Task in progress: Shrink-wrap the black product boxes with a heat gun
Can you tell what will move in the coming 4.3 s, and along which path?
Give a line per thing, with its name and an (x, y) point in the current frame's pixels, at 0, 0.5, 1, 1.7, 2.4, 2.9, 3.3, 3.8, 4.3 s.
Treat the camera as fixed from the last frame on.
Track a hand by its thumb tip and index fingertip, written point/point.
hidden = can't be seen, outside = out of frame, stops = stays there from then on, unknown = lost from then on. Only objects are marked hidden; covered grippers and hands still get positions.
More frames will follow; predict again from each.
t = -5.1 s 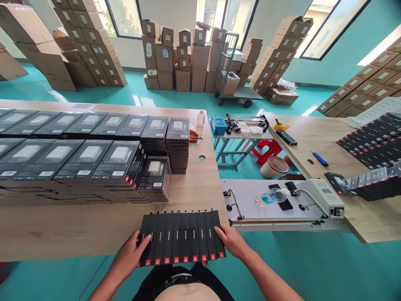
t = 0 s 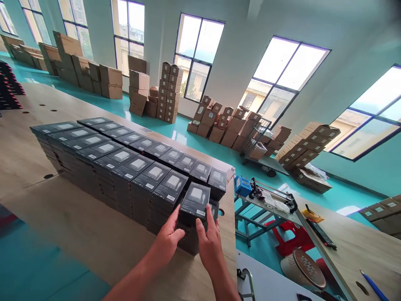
left hand: (184, 231)/(185, 204) (169, 233)/(171, 218) (181, 233)/(194, 222) (194, 213)/(206, 211) (193, 212)/(207, 207) (180, 210)/(188, 200) (179, 208)/(188, 201) (169, 204)/(178, 190) (161, 202)/(173, 194)
right hand: (199, 221)/(207, 206) (194, 228)/(195, 205) (212, 225)/(218, 210) (218, 224)/(221, 212) (224, 223)/(222, 216) unknown

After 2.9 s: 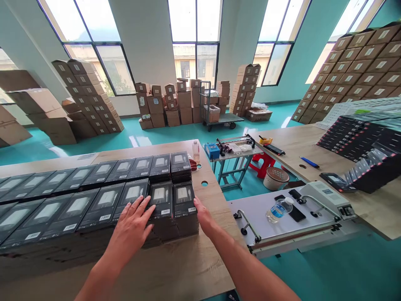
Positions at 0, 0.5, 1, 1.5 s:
left hand: (149, 221)/(154, 205) (147, 220)/(154, 207) (132, 226)/(131, 208) (123, 230)/(130, 214)

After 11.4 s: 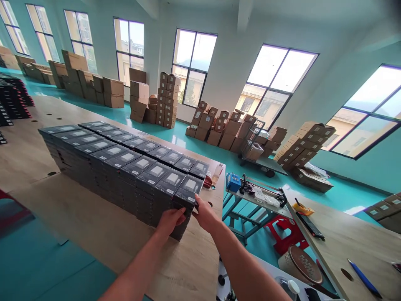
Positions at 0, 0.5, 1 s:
left hand: (185, 208)/(184, 217) (185, 208)/(184, 216) (180, 208)/(176, 214)

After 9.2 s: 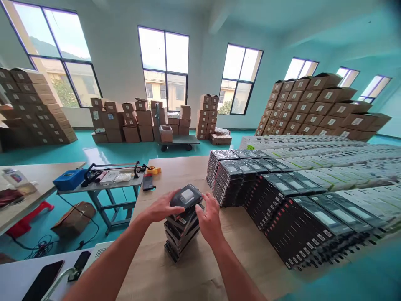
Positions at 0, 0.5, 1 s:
single black product box: (186, 198) (186, 201) (229, 240)
staggered stack of black product boxes: (182, 232) (180, 228) (205, 245)
left hand: (180, 206)/(182, 188) (173, 231)/(171, 240) (182, 240)/(176, 239)
right hand: (199, 206)/(202, 195) (190, 207)/(197, 197) (237, 245)/(237, 231)

